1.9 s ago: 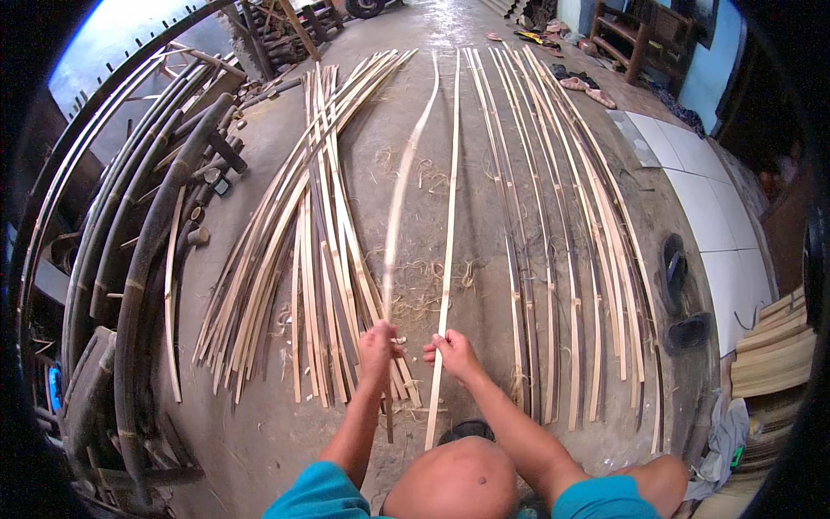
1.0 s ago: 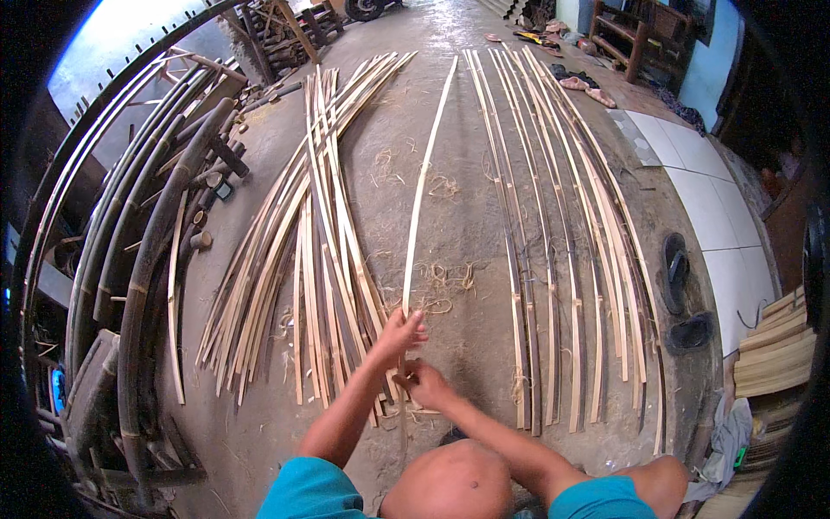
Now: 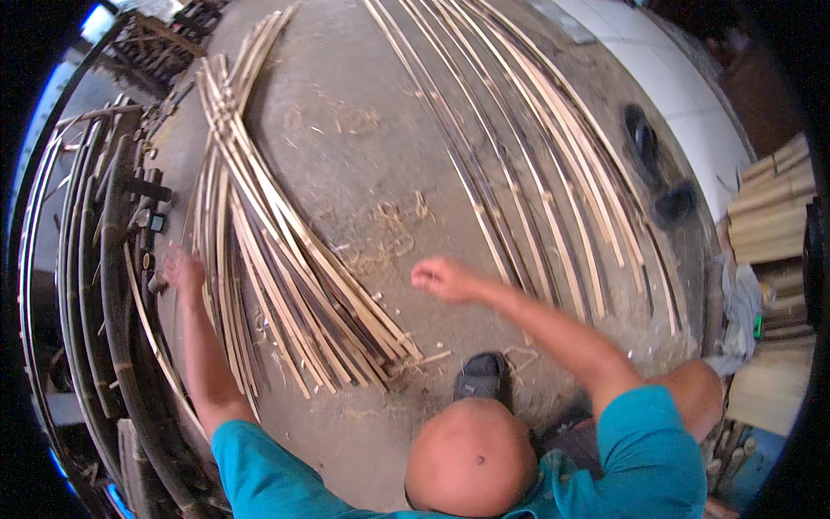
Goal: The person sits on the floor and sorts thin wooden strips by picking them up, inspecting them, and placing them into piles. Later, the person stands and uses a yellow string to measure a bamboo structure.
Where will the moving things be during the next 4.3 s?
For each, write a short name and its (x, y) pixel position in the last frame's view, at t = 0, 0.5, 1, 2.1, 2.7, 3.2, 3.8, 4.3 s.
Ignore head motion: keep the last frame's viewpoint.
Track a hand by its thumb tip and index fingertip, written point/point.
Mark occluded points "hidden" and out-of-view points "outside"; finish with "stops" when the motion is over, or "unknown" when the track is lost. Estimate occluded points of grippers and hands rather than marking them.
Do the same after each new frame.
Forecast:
dark-edged bundle of bamboo strips: (442, 136) (442, 136) (442, 136) (453, 172) (460, 173) (452, 174) (436, 170) (436, 170)
dark-edged bundle of bamboo strips: (456, 134) (456, 134) (456, 134) (489, 187) (486, 180) (471, 180) (451, 169) (451, 169)
left hand: (196, 253)/(171, 242) (436, 263)/(430, 255) (481, 307)/(481, 305) (508, 268)/(493, 259) (521, 253)/(505, 241) (511, 259)/(494, 248) (497, 283)/(481, 257) (539, 307)/(549, 280)
right hand: (416, 284)/(418, 281) (585, 229)/(587, 222) (577, 308)/(574, 306) (543, 325)/(545, 320) (573, 311)/(559, 309) (558, 320)/(548, 320) (611, 291)/(609, 292) (615, 304)/(612, 304)

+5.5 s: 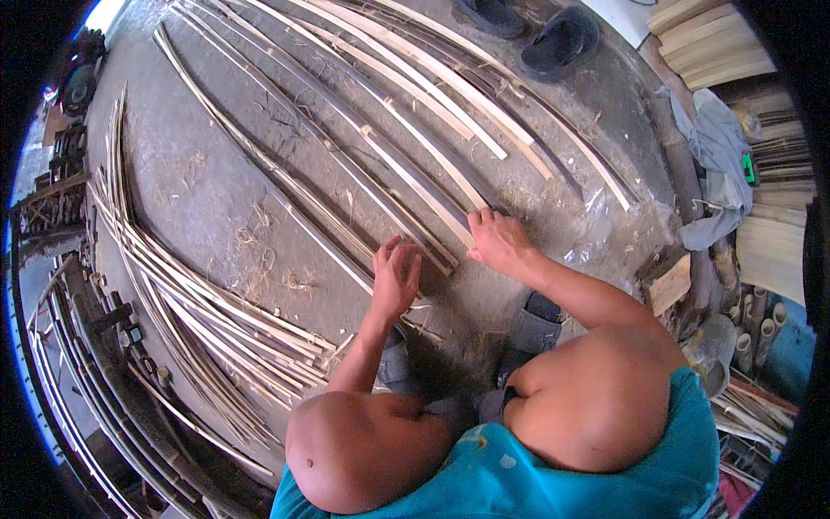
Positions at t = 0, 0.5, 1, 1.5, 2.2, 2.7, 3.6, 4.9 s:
bundle of split bamboo strips: (368, 132) (319, 155) (305, 181) (270, 181) (279, 188) (268, 180) (231, 152) (205, 165)
dark bamboo strip: hidden hidden hidden hidden hidden hidden (189, 237) (141, 346)
left hand: (418, 259)/(414, 248) (375, 211)/(387, 205) (376, 255)/(387, 257) (370, 284)/(377, 287) (377, 293)/(388, 294) (376, 294)/(386, 294) (278, 244)/(294, 236) (249, 285)/(250, 275)
right hand: (472, 254)/(480, 218) (454, 320)/(462, 298) (354, 186)/(357, 182) (277, 144)/(290, 129) (277, 173)/(301, 161) (178, 30)/(190, 26) (335, 263)/(353, 266) (315, 277)/(336, 292)

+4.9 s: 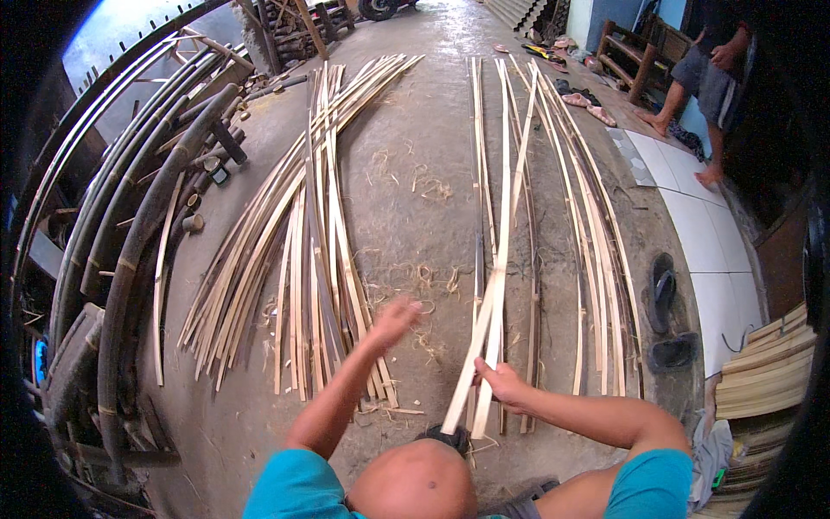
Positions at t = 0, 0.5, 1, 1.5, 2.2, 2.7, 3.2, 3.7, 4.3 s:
dark-edged bundle of bamboo strips: (492, 221) (492, 221) (492, 221) (492, 221) (492, 221) (492, 221) (551, 247) (538, 257) (536, 304)
bundle of split bamboo strips: (504, 227) (489, 214) (394, 210) (340, 216) (333, 240) hidden hidden hidden hidden
pale bamboo strip: (512, 214) (368, 175) (271, 192) hidden hidden hidden hidden hidden hidden
left hand: (415, 308)/(410, 300) (343, 262)/(346, 264) (221, 282)/(214, 285) (353, 307)/(365, 304) (382, 313)/(376, 304) (475, 366)/(465, 362) (509, 362)/(505, 364) (521, 365)/(519, 370) (520, 371)/(520, 373)
right hand: (477, 360)/(470, 380) (476, 385)/(480, 400) (434, 372)/(441, 391) (367, 363)/(380, 386) (577, 336)/(570, 346) (493, 419)/(507, 405) (511, 416)/(511, 413) (523, 401)/(517, 404) (523, 413)/(511, 418)

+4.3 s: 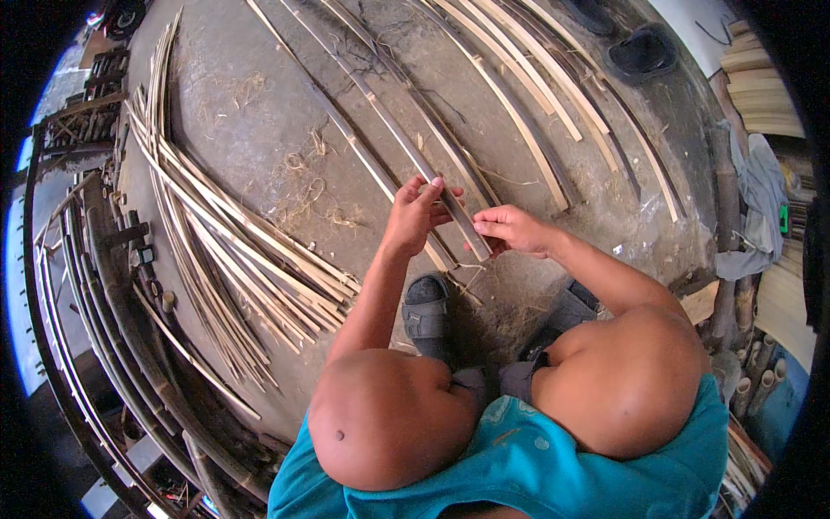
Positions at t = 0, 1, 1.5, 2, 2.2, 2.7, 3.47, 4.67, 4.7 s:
bundle of split bamboo strips: (425, 110) (425, 110) (425, 110) (425, 110) (425, 110) (417, 102) (400, 94) (405, 98) (405, 103)
left hand: (436, 181)/(442, 181) (424, 176)/(443, 162) (429, 187)/(438, 185) (434, 197)/(422, 189) (432, 203)/(420, 192) (439, 194)/(437, 192) (463, 185)/(468, 190) (467, 202)/(477, 203) (469, 206)/(478, 208)
right hand: (477, 225)/(469, 237) (489, 223)/(473, 235) (482, 235)/(478, 242) (516, 206)/(520, 204) (498, 221)/(510, 201) (493, 228)/(503, 199) (496, 221)/(503, 226) (535, 170)/(540, 159) (525, 167)/(529, 158)

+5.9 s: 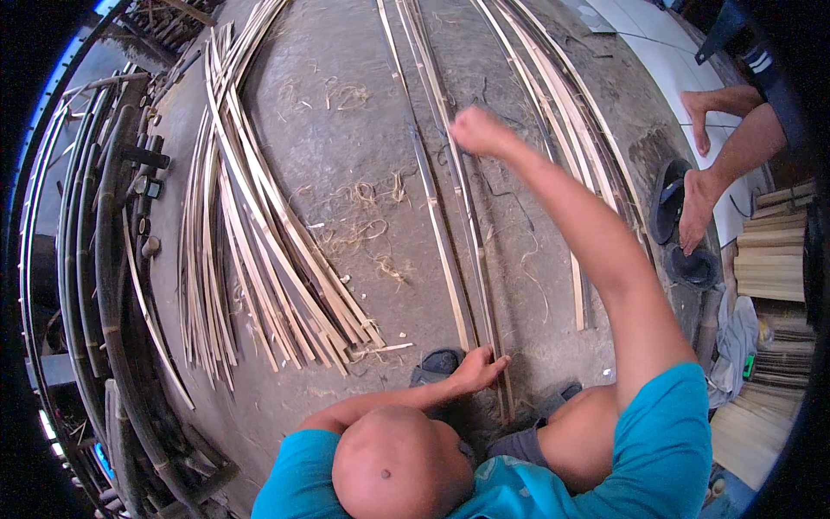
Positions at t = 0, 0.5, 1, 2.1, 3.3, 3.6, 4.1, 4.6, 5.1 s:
bundle of split bamboo strips: (462, 175) (465, 177) (458, 176) (468, 174) (469, 164) (465, 126) (445, 92) (436, 93) (414, 104)
dark bamboo strip: hidden hidden hidden hidden hidden (399, 134) (195, 192) (183, 196) hidden
left hand: (508, 358)/(501, 364) (511, 355)/(503, 359) (506, 353)/(497, 360) (509, 356)/(503, 363) (483, 240)/(489, 245) (410, 221)/(419, 228) (205, 288)/(204, 284) (187, 292)/(179, 292) (400, 223)/(413, 224)
right hand: (451, 130)/(458, 137) (475, 208)/(471, 200) (427, 248)/(432, 242) (467, 233)/(476, 229) (503, 299)/(499, 301) (504, 295)/(507, 299) (504, 291)/(505, 292) (490, 294)/(491, 294) (454, 311)/(451, 315)

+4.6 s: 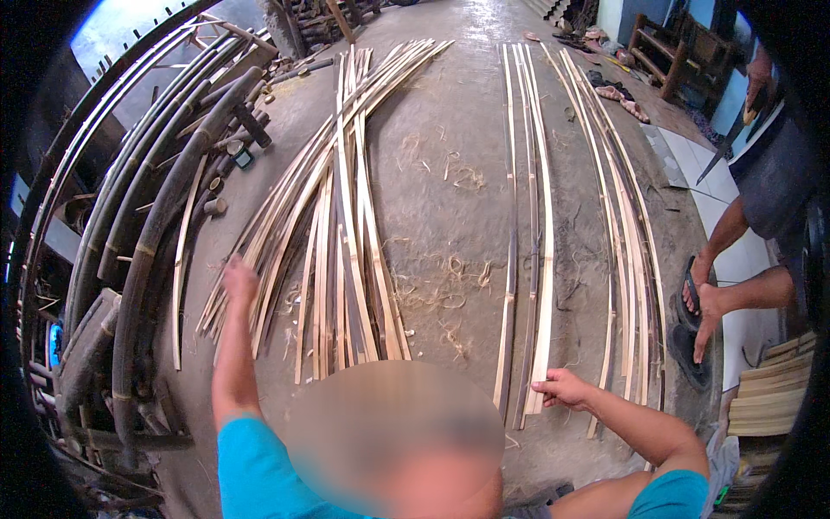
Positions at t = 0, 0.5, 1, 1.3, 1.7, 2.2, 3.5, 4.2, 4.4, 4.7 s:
dark-edged bundle of bamboo strips: (512, 227) (512, 227) (512, 227) (512, 227) (512, 227) (512, 227) (512, 227) (542, 287) (561, 293) (578, 295)
dark-edged bundle of bamboo strips: (534, 227) (534, 227) (534, 227) (534, 227) (534, 227) (534, 227) (534, 227) (546, 300) (555, 297) (560, 289)
bundle of split bamboo strips: (547, 208) (535, 212) (537, 213) (540, 217) (525, 218) (498, 217) hidden hidden hidden hidden
pale bamboo strip: hidden (528, 227) (501, 215) (419, 154) (365, 187) (363, 215) hidden hidden hidden hidden
left hand: (247, 266)/(237, 262) (490, 303)/(497, 308) (470, 292)/(486, 303) (420, 261)/(435, 262) (375, 264)/(379, 273) (481, 324)/(489, 324) (411, 318)/(410, 303) (515, 360)/(505, 354) (539, 364)/(534, 355) (561, 364)/(555, 354)
right hand: (534, 386)/(533, 387) (508, 389)/(502, 392) (511, 389)/(504, 390) (521, 389)/(515, 390) (518, 388)/(511, 390) (475, 423)/(478, 425) (589, 388)/(585, 392) (533, 418)/(535, 410) (556, 427)/(548, 411) (564, 434)/(555, 423)

